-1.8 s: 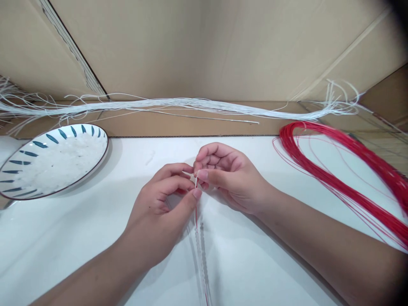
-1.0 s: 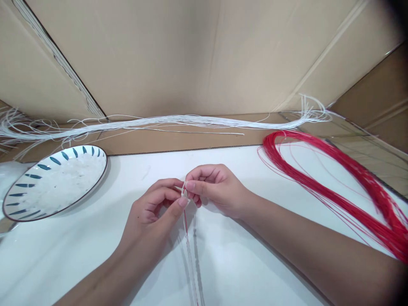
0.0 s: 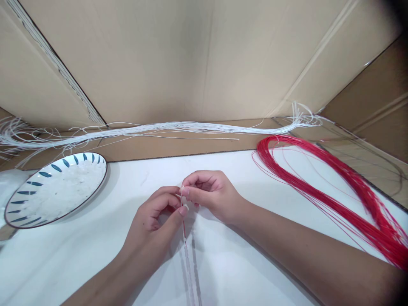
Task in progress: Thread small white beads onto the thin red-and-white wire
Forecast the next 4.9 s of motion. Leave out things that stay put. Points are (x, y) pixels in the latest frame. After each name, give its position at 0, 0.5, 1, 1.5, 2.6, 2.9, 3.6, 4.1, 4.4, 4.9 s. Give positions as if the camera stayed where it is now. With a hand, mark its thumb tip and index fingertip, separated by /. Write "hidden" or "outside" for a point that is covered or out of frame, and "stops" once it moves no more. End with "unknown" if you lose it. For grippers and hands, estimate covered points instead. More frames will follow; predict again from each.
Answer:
thin red-and-white beaded wire: (184, 224) (185, 225) (187, 221) (183, 228) (180, 234) (171, 238) (190, 258) (188, 239) (211, 224) (181, 200)
left hand: (187, 203)/(184, 219) (189, 208)/(188, 223) (197, 225)/(191, 240) (186, 199)/(185, 218) (188, 205)/(186, 217) (181, 205)/(183, 213) (181, 232)/(195, 212) (179, 197)/(201, 199) (217, 241)/(217, 232) (187, 202)/(188, 212)
right hand: (177, 195)/(183, 195) (181, 185)/(186, 190) (183, 179)/(188, 184) (175, 193)/(181, 198) (181, 188)/(176, 178) (181, 199)/(172, 204) (173, 226)/(165, 223) (192, 189)/(186, 196) (214, 148)/(213, 152) (178, 177)/(172, 189)

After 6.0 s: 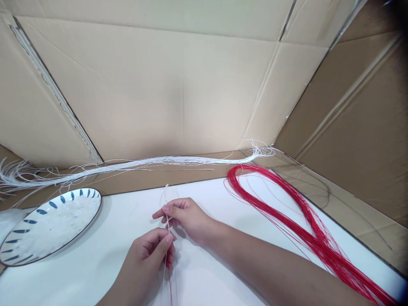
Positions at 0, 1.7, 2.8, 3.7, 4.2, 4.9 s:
thin red-and-white beaded wire: (168, 231) (162, 220) (162, 218) (163, 220) (164, 221) (165, 222)
left hand: (176, 232)/(172, 256) (160, 225)/(163, 237) (160, 224)/(162, 236) (160, 225)/(162, 238) (161, 226)/(164, 239) (163, 227)/(167, 238)
right hand: (161, 206)/(159, 215) (178, 213)/(172, 207) (177, 212)/(175, 210) (174, 216)/(174, 216) (174, 219)/(173, 218) (172, 219)/(171, 221)

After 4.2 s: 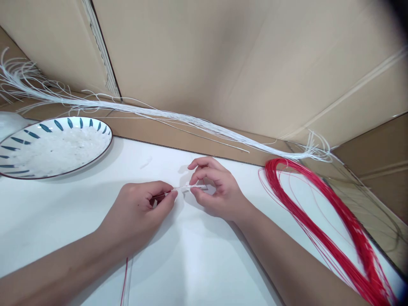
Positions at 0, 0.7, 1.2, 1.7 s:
left hand: (175, 193)/(173, 207) (178, 196)/(178, 209) (179, 195)/(180, 205) (177, 194)/(180, 200)

